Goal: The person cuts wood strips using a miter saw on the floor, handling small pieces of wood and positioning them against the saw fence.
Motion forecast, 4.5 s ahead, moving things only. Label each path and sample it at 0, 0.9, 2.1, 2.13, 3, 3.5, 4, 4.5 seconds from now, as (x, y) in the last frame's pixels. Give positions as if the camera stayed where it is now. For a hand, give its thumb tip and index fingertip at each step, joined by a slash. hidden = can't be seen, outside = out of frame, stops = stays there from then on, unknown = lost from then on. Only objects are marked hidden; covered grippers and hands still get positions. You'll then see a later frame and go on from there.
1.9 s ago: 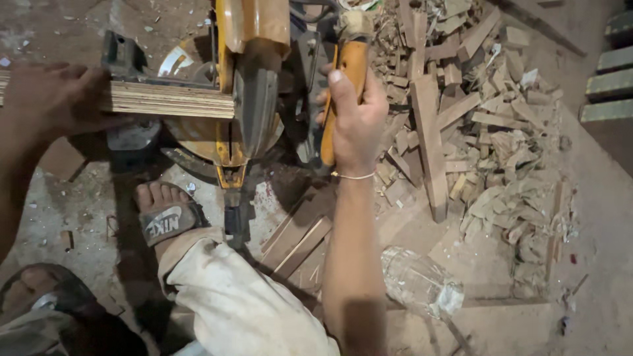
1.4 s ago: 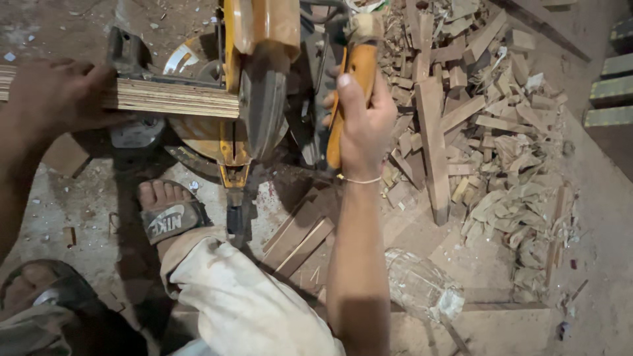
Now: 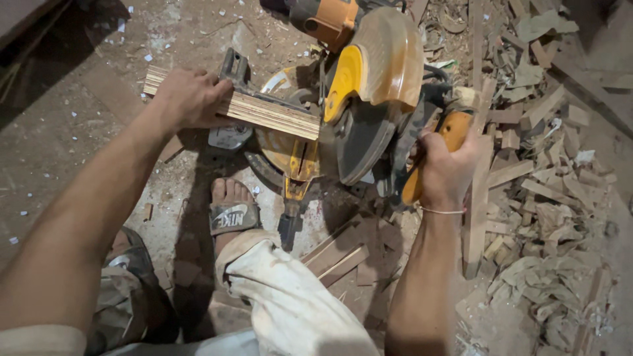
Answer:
left hand: (230, 126)/(220, 89) (228, 124)/(221, 89) (228, 116)/(225, 85) (226, 112)/(227, 84) (234, 119)/(220, 88) stops
right hand: (426, 130)/(434, 126) (426, 135)/(433, 130) (421, 138)/(432, 127) (420, 138)/(431, 127) (420, 143)/(418, 142) (417, 145)/(415, 145) (420, 141)/(416, 147) (414, 148)/(409, 152)

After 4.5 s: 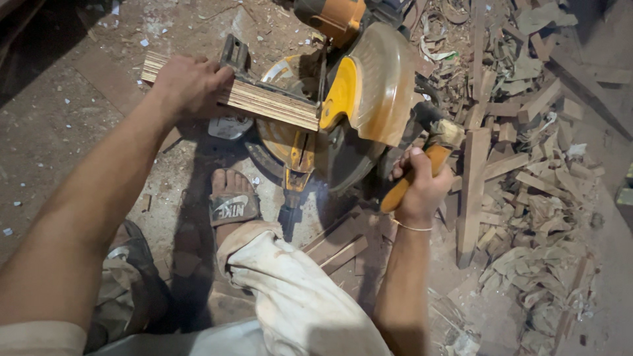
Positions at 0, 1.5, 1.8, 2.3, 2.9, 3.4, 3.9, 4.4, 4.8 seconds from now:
yellow and orange miter saw head: (371, 97) (369, 103) (369, 104) (372, 105) (370, 108) (369, 110) stops
right hand: (417, 148)/(412, 153) (409, 158)/(407, 157) (408, 161)/(408, 157) (406, 164)/(410, 159) (404, 168)/(407, 162) (403, 171)/(406, 164) (399, 175)/(405, 166) (397, 176)/(402, 166) (394, 178)/(401, 168)

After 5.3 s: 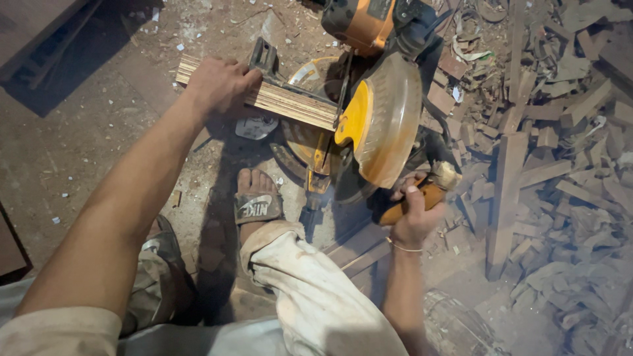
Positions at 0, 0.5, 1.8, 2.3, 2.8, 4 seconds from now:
yellow and orange miter saw head: (382, 120) (378, 120) (378, 122) (376, 123) (375, 124) (366, 128)
left hand: (252, 108)/(250, 78) (249, 108)/(248, 78) (244, 86)/(249, 73) (250, 102)/(249, 74) (240, 84)/(252, 70) (245, 92)/(247, 70)
right hand: (411, 185)/(419, 175) (408, 186)/(415, 175) (405, 188)/(412, 179) (402, 190)/(410, 179) (400, 191)/(409, 180) (388, 195)/(397, 184)

